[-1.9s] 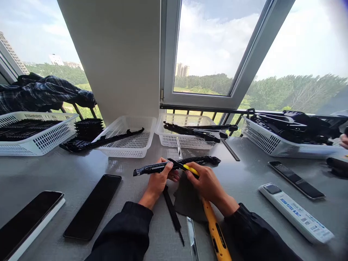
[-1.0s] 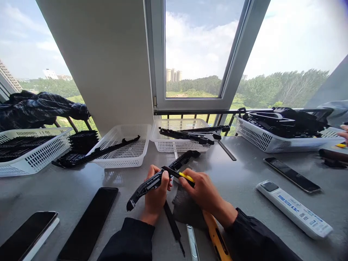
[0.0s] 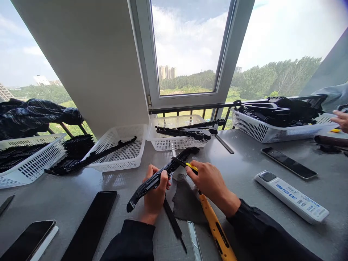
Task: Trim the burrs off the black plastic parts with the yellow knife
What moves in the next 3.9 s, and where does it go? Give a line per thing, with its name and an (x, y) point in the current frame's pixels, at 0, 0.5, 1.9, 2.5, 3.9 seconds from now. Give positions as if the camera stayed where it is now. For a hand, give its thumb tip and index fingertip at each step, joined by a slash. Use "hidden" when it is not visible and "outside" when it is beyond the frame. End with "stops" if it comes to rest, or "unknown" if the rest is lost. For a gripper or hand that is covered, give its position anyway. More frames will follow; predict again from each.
long black plastic part: (164, 173) (165, 174) (155, 177) stops
yellow and black utility knife: (190, 167) (190, 169) (187, 173) stops
left hand: (165, 169)/(161, 177) (167, 170)/(163, 178) (169, 169)/(172, 179) stops
right hand: (188, 167)/(192, 174) (187, 169)/(191, 175) (182, 173)/(188, 180) stops

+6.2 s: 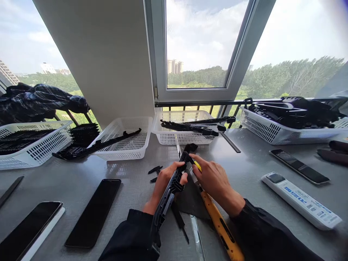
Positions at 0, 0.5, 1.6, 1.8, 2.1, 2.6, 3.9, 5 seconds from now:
long black plastic part: (170, 191) (168, 187) (142, 165) (140, 165) (139, 167) (143, 168) (142, 183) (152, 197)
left hand: (184, 174)/(185, 165) (181, 173)/(183, 165) (169, 158)/(173, 159) (169, 157)/(174, 160) (169, 158)/(173, 159) (168, 157)/(171, 158) (175, 161)/(174, 159) (179, 171)/(178, 164)
right hand: (194, 164)/(190, 154) (193, 165)/(186, 154) (192, 166)/(179, 160) (193, 165)/(181, 157) (194, 165)/(183, 155) (192, 167)/(181, 157) (194, 166)/(184, 157) (198, 162)/(189, 154)

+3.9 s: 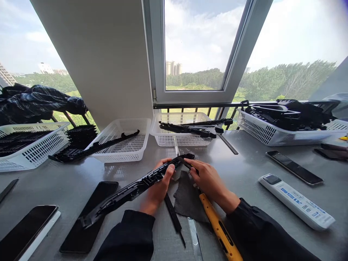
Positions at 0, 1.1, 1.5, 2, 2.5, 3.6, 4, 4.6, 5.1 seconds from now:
long black plastic part: (140, 186) (150, 199) (150, 199) (169, 207) (174, 208) (149, 199) (145, 194) (135, 189) (145, 193)
yellow and black utility knife: (192, 168) (196, 165) (194, 165) (195, 169) (195, 169) (198, 165) (198, 162) (196, 163) (197, 165)
left hand: (173, 163)/(172, 161) (177, 173)/(176, 166) (177, 173)/(176, 166) (181, 180)/(180, 170) (183, 180)/(181, 173) (179, 172)/(175, 166) (180, 171)/(177, 165) (177, 167)/(175, 163) (178, 168)/(175, 162)
right hand: (192, 168)/(183, 159) (196, 164)/(188, 155) (195, 165)/(186, 157) (192, 167)/(184, 159) (191, 169)/(184, 160) (196, 162)/(187, 155) (198, 161)/(189, 154) (196, 163)/(187, 156) (195, 164)/(188, 156)

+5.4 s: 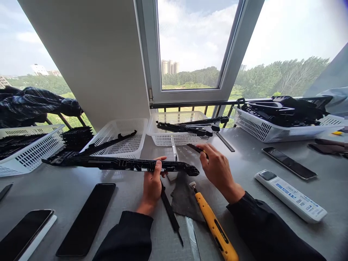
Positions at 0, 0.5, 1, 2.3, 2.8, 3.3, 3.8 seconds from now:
long black plastic part: (122, 164) (143, 163) (145, 166) (158, 152) (157, 152) (155, 151) (158, 150)
yellow and black utility knife: (202, 152) (193, 167) (194, 168) (198, 167) (199, 168) (197, 167) (196, 166)
left hand: (160, 159)/(166, 159) (148, 157)/(160, 163) (144, 156)/(156, 163) (176, 171)/(175, 160) (168, 166)/(171, 157) (165, 165)/(169, 161) (171, 168)/(174, 168)
right hand: (202, 154)/(193, 148) (183, 170)/(182, 172) (186, 173)/(186, 177) (182, 166)/(181, 169) (184, 167)/(183, 169) (184, 168)/(183, 171) (180, 169)/(180, 172)

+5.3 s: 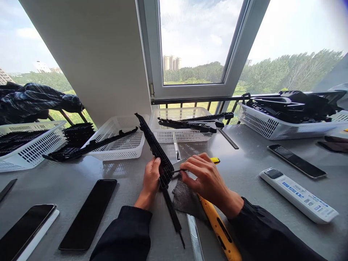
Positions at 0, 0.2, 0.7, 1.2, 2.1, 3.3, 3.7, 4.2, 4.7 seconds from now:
long black plastic part: (156, 149) (156, 148) (157, 148) (159, 144) (155, 148) (158, 187) (158, 188) (156, 183) (166, 145)
yellow and black utility knife: (198, 166) (198, 166) (199, 165) (197, 169) (193, 171) (201, 179) (207, 176) (210, 164) (206, 155)
left hand: (162, 156)/(163, 163) (163, 156)/(163, 164) (162, 156)/(163, 164) (167, 159)/(168, 167) (160, 156)/(159, 166) (162, 212)/(159, 195) (162, 213)/(156, 191) (158, 204)/(155, 188) (166, 162)/(165, 158)
right hand: (181, 170)/(182, 174) (182, 170)/(182, 174) (184, 169)/(184, 174) (179, 174)/(181, 179) (179, 178)/(180, 182) (211, 184)/(203, 174) (214, 186)/(205, 173) (212, 166)/(208, 159) (208, 154)/(203, 153)

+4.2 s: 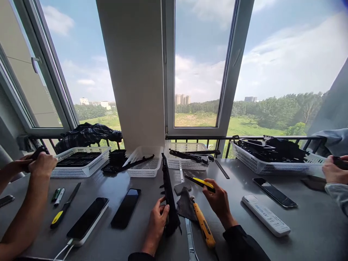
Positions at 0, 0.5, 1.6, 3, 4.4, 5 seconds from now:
long black plastic part: (169, 192) (176, 168) (179, 169) stops
yellow and black utility knife: (203, 183) (200, 176) (197, 179) (206, 178) stops
left hand: (170, 203)/(167, 197) (175, 179)/(174, 178) (177, 182)/(178, 180) stops
right hand: (204, 184)/(203, 180) (201, 176)/(198, 175) (200, 178)/(197, 177) (207, 172)/(207, 176) stops

